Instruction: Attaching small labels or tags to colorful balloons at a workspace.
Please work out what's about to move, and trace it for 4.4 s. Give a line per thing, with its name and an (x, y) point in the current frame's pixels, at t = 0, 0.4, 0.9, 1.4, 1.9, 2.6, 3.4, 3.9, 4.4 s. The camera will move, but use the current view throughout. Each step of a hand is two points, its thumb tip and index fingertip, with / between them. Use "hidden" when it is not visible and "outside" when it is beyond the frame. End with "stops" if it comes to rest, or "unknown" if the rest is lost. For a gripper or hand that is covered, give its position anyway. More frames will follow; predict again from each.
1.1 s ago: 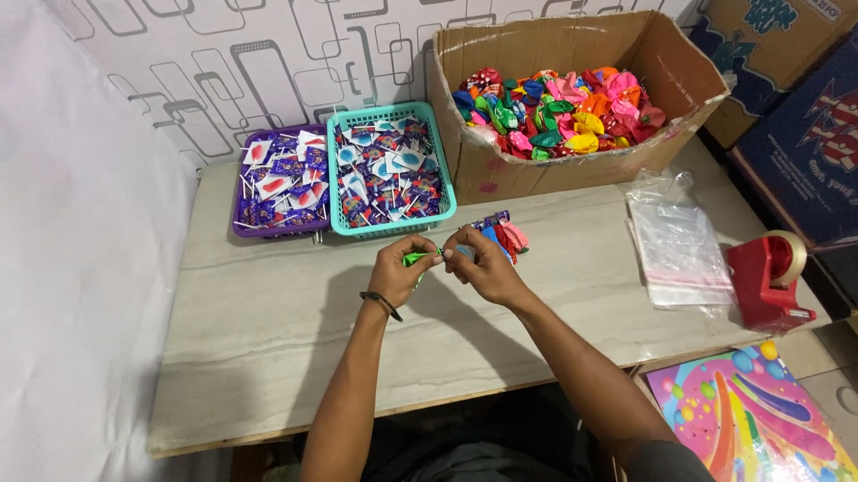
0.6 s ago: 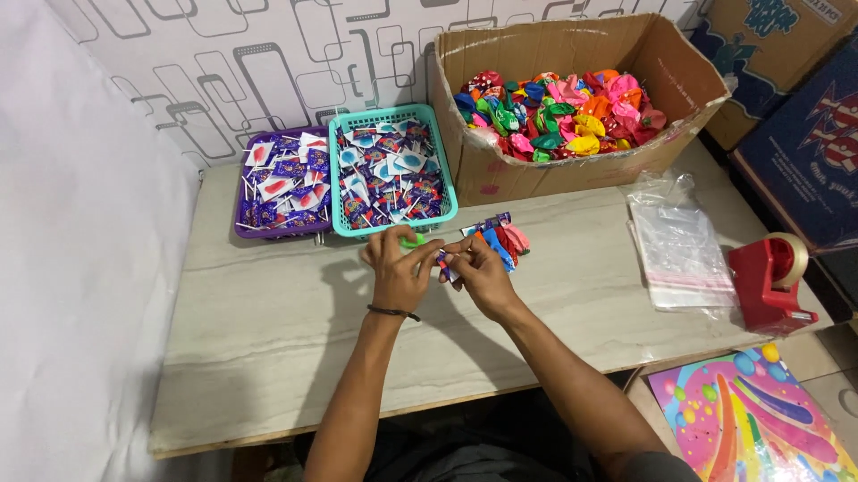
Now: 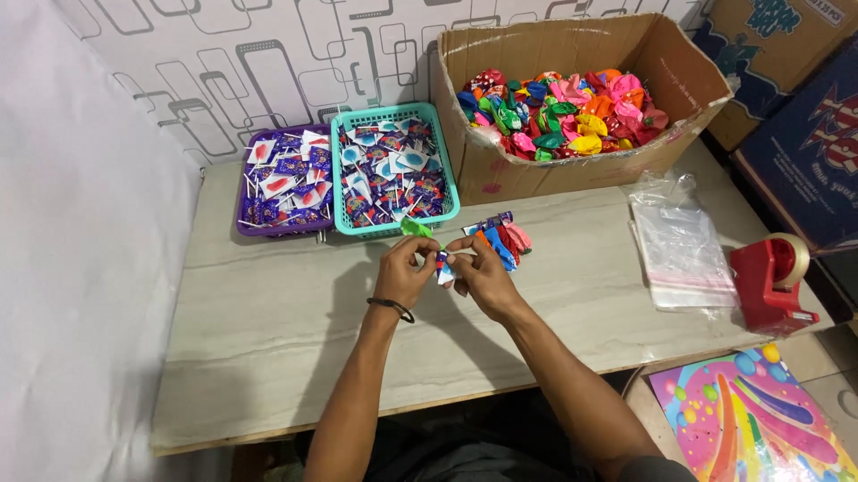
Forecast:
green balloon: (417, 230) (430, 231) (443, 231) (446, 228) (446, 228) (443, 222) (438, 226) stops
left hand: (434, 256)/(439, 248) (439, 256)/(447, 252) (455, 264)/(449, 252) (446, 261)/(441, 254) (457, 268)/(445, 256) (454, 251)/(443, 246) (444, 252)/(447, 246) (448, 268)/(450, 263) (450, 253)/(454, 253)
right hand: (449, 259)/(446, 249) (454, 260)/(454, 254) (460, 253)/(462, 251) (455, 259)/(455, 258) (462, 258)/(459, 257) (469, 251)/(465, 255) (457, 258)/(453, 255) (461, 259)/(461, 262) (458, 265)/(460, 267)

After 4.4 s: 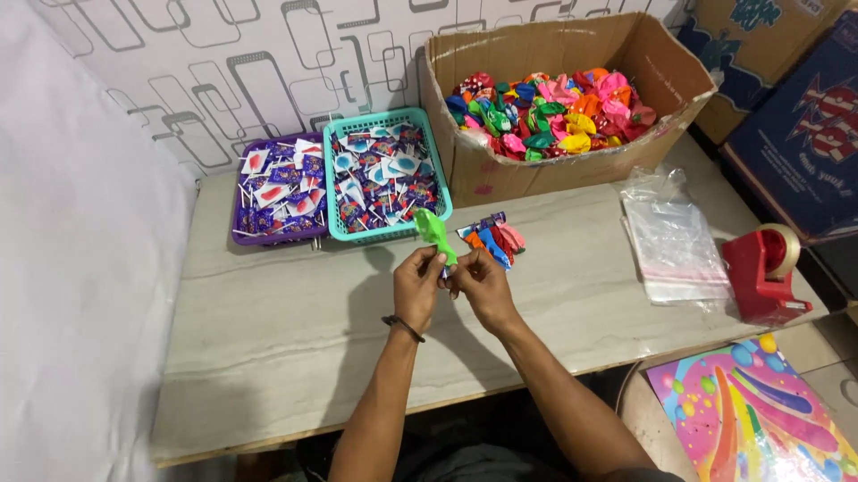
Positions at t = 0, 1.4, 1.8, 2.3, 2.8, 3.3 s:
green balloon: (433, 233) (473, 249) (472, 260) (474, 251) hidden hidden
wrapped lollipop candy: (445, 272) (470, 225) hidden hidden hidden hidden
bundle of colorful balloons with candies: (493, 237) (493, 237) (482, 236) (492, 227) (493, 222) (505, 214)
left hand: (442, 254)/(446, 254) (472, 265)/(463, 248) (465, 254)/(464, 235) (485, 261)/(471, 234) (487, 262)/(476, 233) (488, 239)/(482, 222)
right hand: (451, 266)/(453, 268) (472, 233)/(483, 221) (488, 236)/(485, 220) (494, 251)/(492, 231) (496, 253)/(487, 237) (509, 214)/(501, 210)

